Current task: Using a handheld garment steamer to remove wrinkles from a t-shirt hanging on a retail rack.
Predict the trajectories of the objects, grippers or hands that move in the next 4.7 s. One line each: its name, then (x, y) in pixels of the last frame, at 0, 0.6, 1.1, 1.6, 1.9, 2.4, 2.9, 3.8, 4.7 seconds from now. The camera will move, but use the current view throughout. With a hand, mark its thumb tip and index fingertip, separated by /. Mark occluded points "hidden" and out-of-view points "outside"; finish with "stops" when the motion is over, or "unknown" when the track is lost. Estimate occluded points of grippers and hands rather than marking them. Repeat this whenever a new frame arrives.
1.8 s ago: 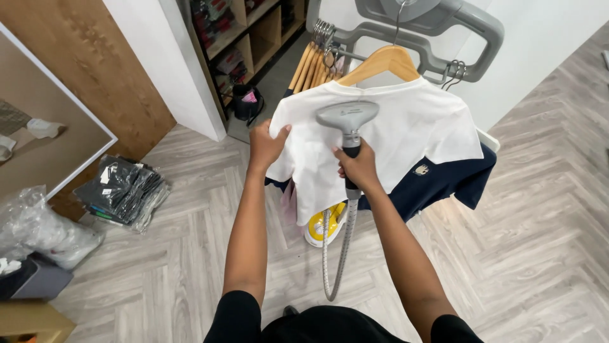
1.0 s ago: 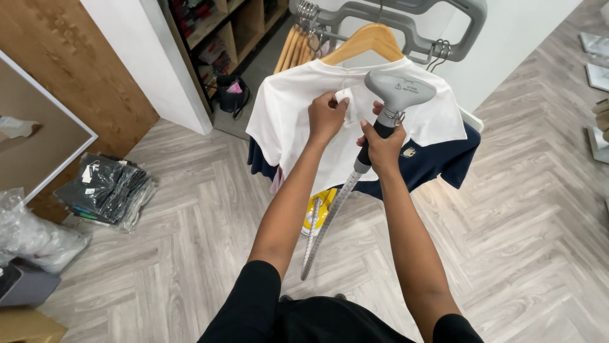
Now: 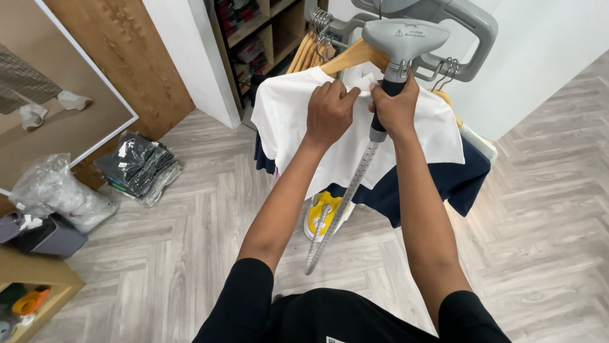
grey handheld steamer head: (402, 52) (403, 77) (332, 139) (289, 129) (295, 127) (262, 146) (244, 150) (269, 112) (231, 163)
white t-shirt on wooden hanger: (357, 131) (359, 134) (360, 131) (358, 126) (357, 125) (346, 126) (350, 125) (341, 124) (326, 124)
left hand: (350, 90)/(358, 91) (349, 101)/(353, 88) (271, 122)/(269, 106) (233, 143)/(234, 150) (222, 149)/(227, 157) (219, 150)/(222, 161) (220, 148)/(220, 162) (211, 154)/(211, 163) (185, 143)/(189, 159)
right hand: (374, 86)/(384, 75) (374, 105)/(384, 92) (320, 154)/(330, 157) (282, 144)/(290, 154) (280, 140)/(286, 154) (252, 151)/(261, 166) (234, 151)/(245, 167) (253, 123)/(259, 140) (219, 178)/(238, 185)

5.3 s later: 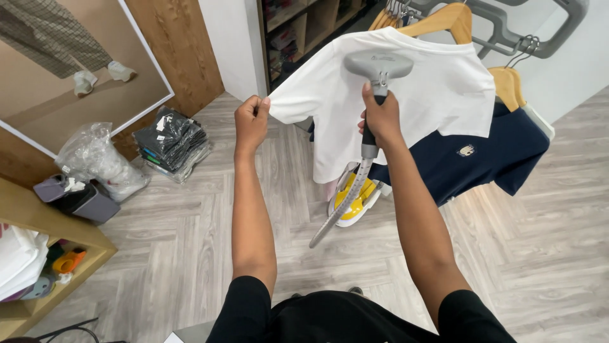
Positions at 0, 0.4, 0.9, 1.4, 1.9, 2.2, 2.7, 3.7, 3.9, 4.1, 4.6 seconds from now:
grey handheld steamer head: (379, 75) (372, 85) (401, 77) (431, 79) (441, 86) (445, 87) (434, 83) (472, 106) (479, 117) (501, 97) (515, 107)
white t-shirt on wooden hanger: (390, 95) (392, 96) (385, 99) (383, 102) (398, 102) (398, 102) (398, 102) (408, 110) stops
left hand: (264, 99)/(266, 115) (265, 99)/(265, 115) (266, 103)/(267, 118) (268, 102)/(273, 114) (377, 98)/(376, 97) (434, 110)/(426, 114) (428, 105)/(418, 112) (464, 125)/(451, 130) (472, 133)/(458, 138) (490, 122)/(472, 126) (505, 129)/(486, 134)
right hand: (362, 88)/(364, 104) (363, 91)/(364, 108) (391, 82)/(387, 101) (421, 86)/(415, 103) (428, 92)/(425, 108) (437, 90)/(432, 107) (459, 115)/(476, 110) (518, 124)/(517, 132) (526, 135)/(524, 138) (535, 141)/(532, 143) (535, 147)/(531, 148)

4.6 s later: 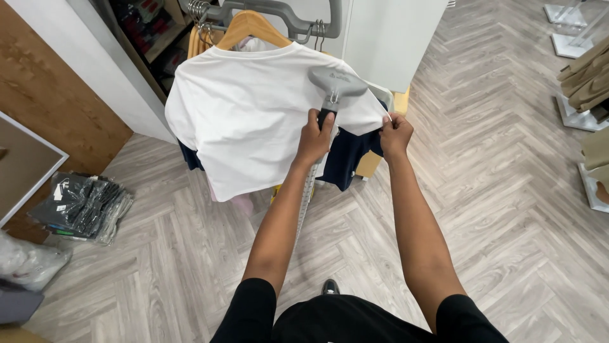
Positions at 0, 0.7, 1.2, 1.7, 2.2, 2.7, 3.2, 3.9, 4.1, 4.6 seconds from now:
grey handheld steamer head: (335, 91) (345, 98) (345, 105) (338, 109) (310, 121) (308, 132) (293, 132) (269, 98) (251, 102) (238, 113)
white t-shirt on wooden hanger: (266, 112) (270, 110) (271, 113) (272, 111) (271, 110) (275, 105) (267, 105) (272, 101) (271, 100) (262, 105)
left hand: (331, 114)/(326, 121) (340, 120)/(336, 127) (342, 127)/(338, 134) (335, 128)/(329, 134) (310, 135)/(306, 142) (306, 143)/(303, 151) (295, 144)/(292, 153) (236, 157)/(219, 156) (227, 150)/(221, 153) (217, 156)/(209, 157)
right hand: (385, 115)/(383, 117) (392, 112)/(390, 113) (396, 111)/(392, 111) (398, 111)/(391, 111) (401, 107)/(394, 108) (407, 97)/(402, 96) (352, 120)/(364, 119) (268, 113)/(271, 122) (248, 113)/(254, 125) (236, 126)/(243, 139)

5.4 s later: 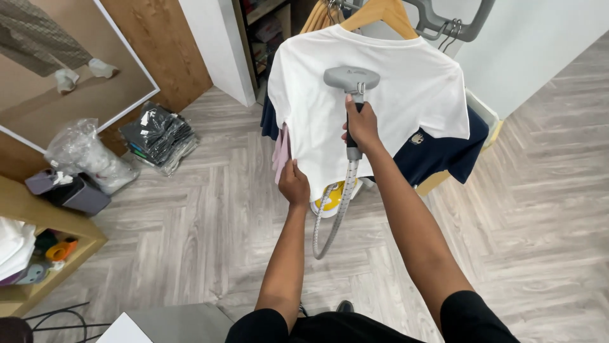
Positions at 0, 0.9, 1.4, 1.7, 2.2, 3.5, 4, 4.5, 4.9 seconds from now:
grey handheld steamer head: (353, 87) (327, 149) (335, 110) (310, 161) (303, 160) (288, 182) (285, 195) (288, 188) (305, 171)
white t-shirt on wooden hanger: (360, 103) (356, 104) (357, 103) (353, 100) (351, 95) (343, 98) (335, 101) (333, 96) (329, 96)
left hand: (293, 161)/(298, 165) (298, 177)/(293, 189) (290, 181)/(291, 183) (279, 180)/(285, 183) (276, 183)/(278, 187) (260, 192)/(263, 193) (249, 196)/(253, 196) (242, 195)/(246, 194) (240, 190)/(244, 188)
right hand: (349, 99)/(349, 114) (322, 159)/(332, 169) (325, 127)/(332, 139) (306, 166)/(316, 177) (296, 167)/(309, 176) (284, 189)/(295, 197) (283, 202)/(295, 206) (288, 200)/(302, 201) (307, 180)/(314, 187)

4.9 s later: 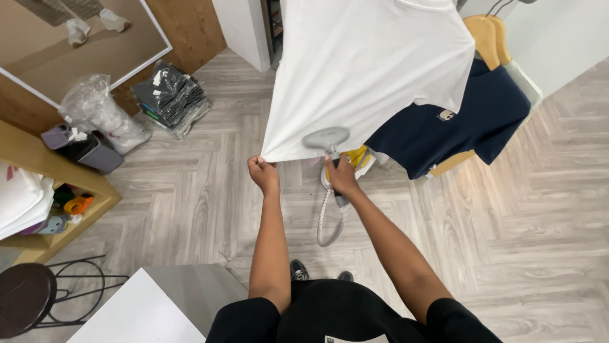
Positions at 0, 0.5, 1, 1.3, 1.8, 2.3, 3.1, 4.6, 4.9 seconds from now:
grey handheld steamer head: (328, 145) (347, 112) (351, 117) (355, 111) (388, 67) (407, 138) (428, 133) (428, 158) (424, 161)
white t-shirt on wooden hanger: (360, 65) (370, 55) (371, 57) (371, 57) (362, 62) (384, 77) (399, 75) (413, 75) (412, 77)
left hand: (260, 159)/(263, 158) (283, 149)/(275, 144) (351, 159)/(342, 144) (355, 144)/(339, 138) (386, 109)/(369, 104) (399, 162)/(385, 155) (417, 165)/(406, 153) (420, 184)/(410, 172) (416, 187)/(406, 177)
right hand: (330, 153)/(335, 161) (341, 124)/(346, 134) (345, 129)/(353, 136) (376, 128)/(396, 131) (410, 103)/(412, 105) (450, 129)/(450, 130) (467, 136)/(467, 138) (499, 131)/(491, 135) (502, 133)/(493, 135)

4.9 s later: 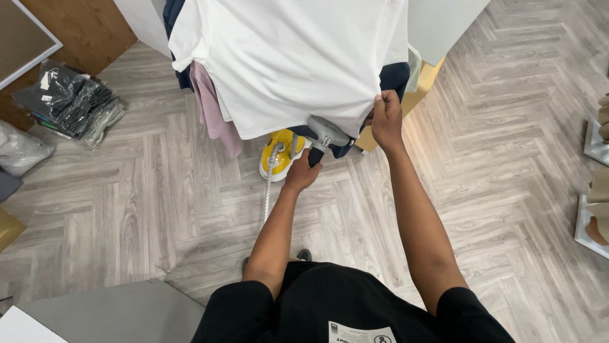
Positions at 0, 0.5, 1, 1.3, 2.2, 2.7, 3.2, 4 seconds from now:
grey handheld steamer head: (325, 135) (326, 139) (316, 137) (306, 132) (263, 117) (274, 134) (297, 32) (263, 14)
white t-shirt on wooden hanger: (295, 48) (295, 47) (295, 46) (295, 45) (298, 42) (296, 50) (287, 43) (265, 21)
left hand: (321, 163)/(313, 155) (322, 167)/(312, 158) (315, 163)/(303, 155) (310, 158)/(297, 148) (273, 138)/(261, 133) (274, 163)/(269, 160) (293, 81)/(286, 76) (263, 52)/(260, 53)
right hand: (382, 96)/(376, 99) (383, 96)/(377, 98) (382, 95)/(376, 97) (384, 90)/(378, 93) (386, 80)/(382, 81) (363, 94)/(366, 104) (351, 98)/(348, 103) (287, 7)/outside

